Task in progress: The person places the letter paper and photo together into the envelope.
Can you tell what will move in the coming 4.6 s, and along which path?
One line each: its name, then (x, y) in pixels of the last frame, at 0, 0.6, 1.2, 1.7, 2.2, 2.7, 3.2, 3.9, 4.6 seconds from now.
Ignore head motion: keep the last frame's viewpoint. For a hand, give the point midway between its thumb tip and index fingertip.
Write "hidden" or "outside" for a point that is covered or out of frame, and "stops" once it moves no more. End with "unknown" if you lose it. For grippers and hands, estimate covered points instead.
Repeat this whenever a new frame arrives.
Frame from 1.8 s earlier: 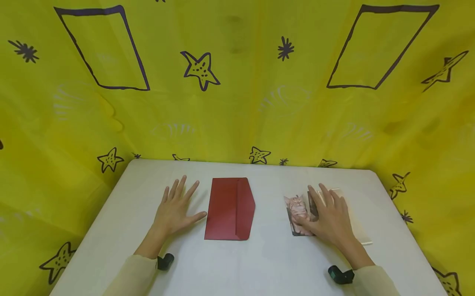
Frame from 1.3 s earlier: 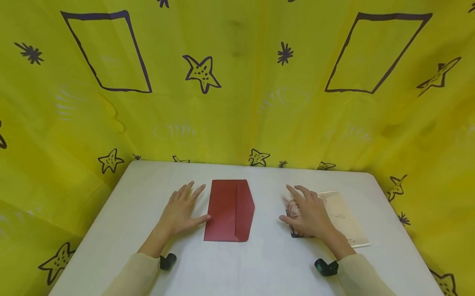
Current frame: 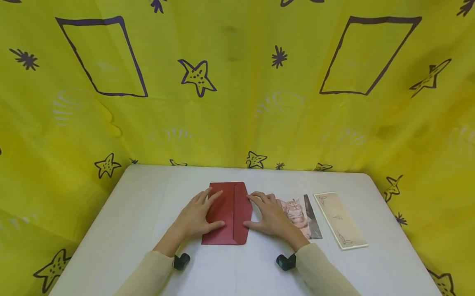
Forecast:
left hand: (226, 208) (239, 211) stops

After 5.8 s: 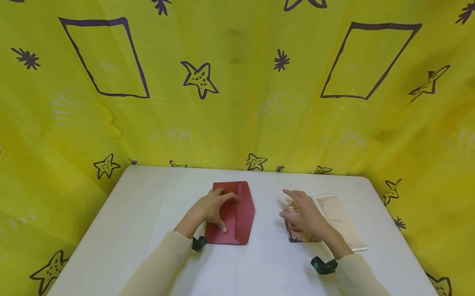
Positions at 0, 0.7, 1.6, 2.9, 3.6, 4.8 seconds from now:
cat photo: (301, 221) (301, 221) (301, 220) (294, 215) (278, 210) (251, 210)
right hand: (286, 203) (308, 203) (308, 210) (308, 205) (292, 200) (262, 201)

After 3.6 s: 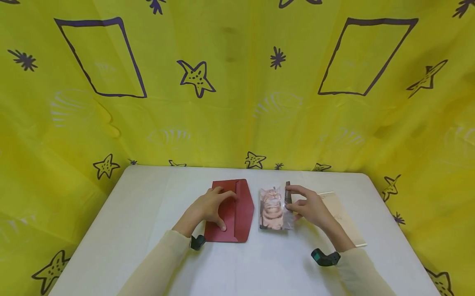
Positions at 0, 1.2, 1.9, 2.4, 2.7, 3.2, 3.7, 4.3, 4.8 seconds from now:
cat photo: (277, 208) (250, 208) (241, 210) (239, 210) stops
right hand: (291, 198) (261, 199) (249, 201) (244, 201) (242, 201) (239, 200) stops

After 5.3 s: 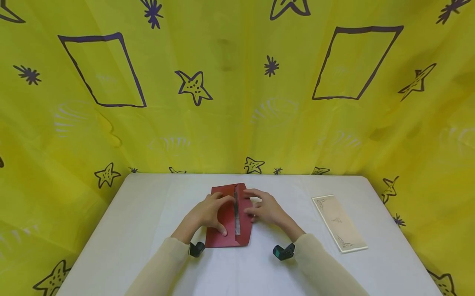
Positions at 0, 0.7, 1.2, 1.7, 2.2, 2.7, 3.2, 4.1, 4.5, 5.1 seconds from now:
right hand: (248, 202) (278, 195) (300, 193) (322, 196) (335, 198) (343, 201) (345, 205) (343, 216) stops

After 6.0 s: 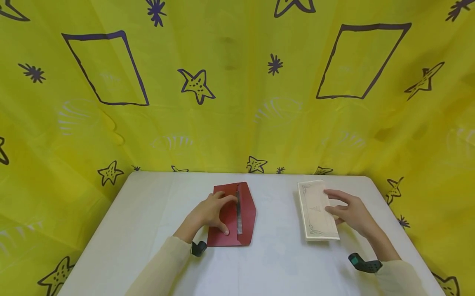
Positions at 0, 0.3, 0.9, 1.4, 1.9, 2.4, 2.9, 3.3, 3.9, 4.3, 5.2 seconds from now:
folded cream letter paper: (317, 210) (304, 208) (281, 205) (264, 208) (255, 213) (251, 214) (251, 212) (251, 212) (249, 210) (245, 212) (241, 211)
right hand: (328, 200) (316, 197) (291, 196) (275, 198) (265, 203) (261, 204) (260, 203) (259, 201) (256, 200) (251, 202) (244, 202)

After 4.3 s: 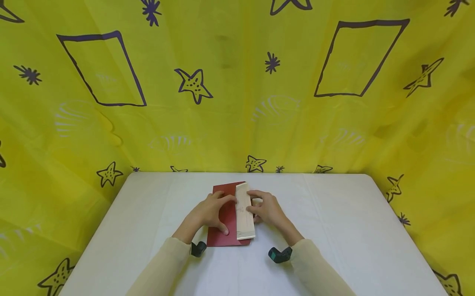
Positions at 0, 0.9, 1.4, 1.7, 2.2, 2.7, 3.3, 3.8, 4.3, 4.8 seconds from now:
right hand: (250, 201) (243, 202) (240, 204) (239, 204) (240, 202) stops

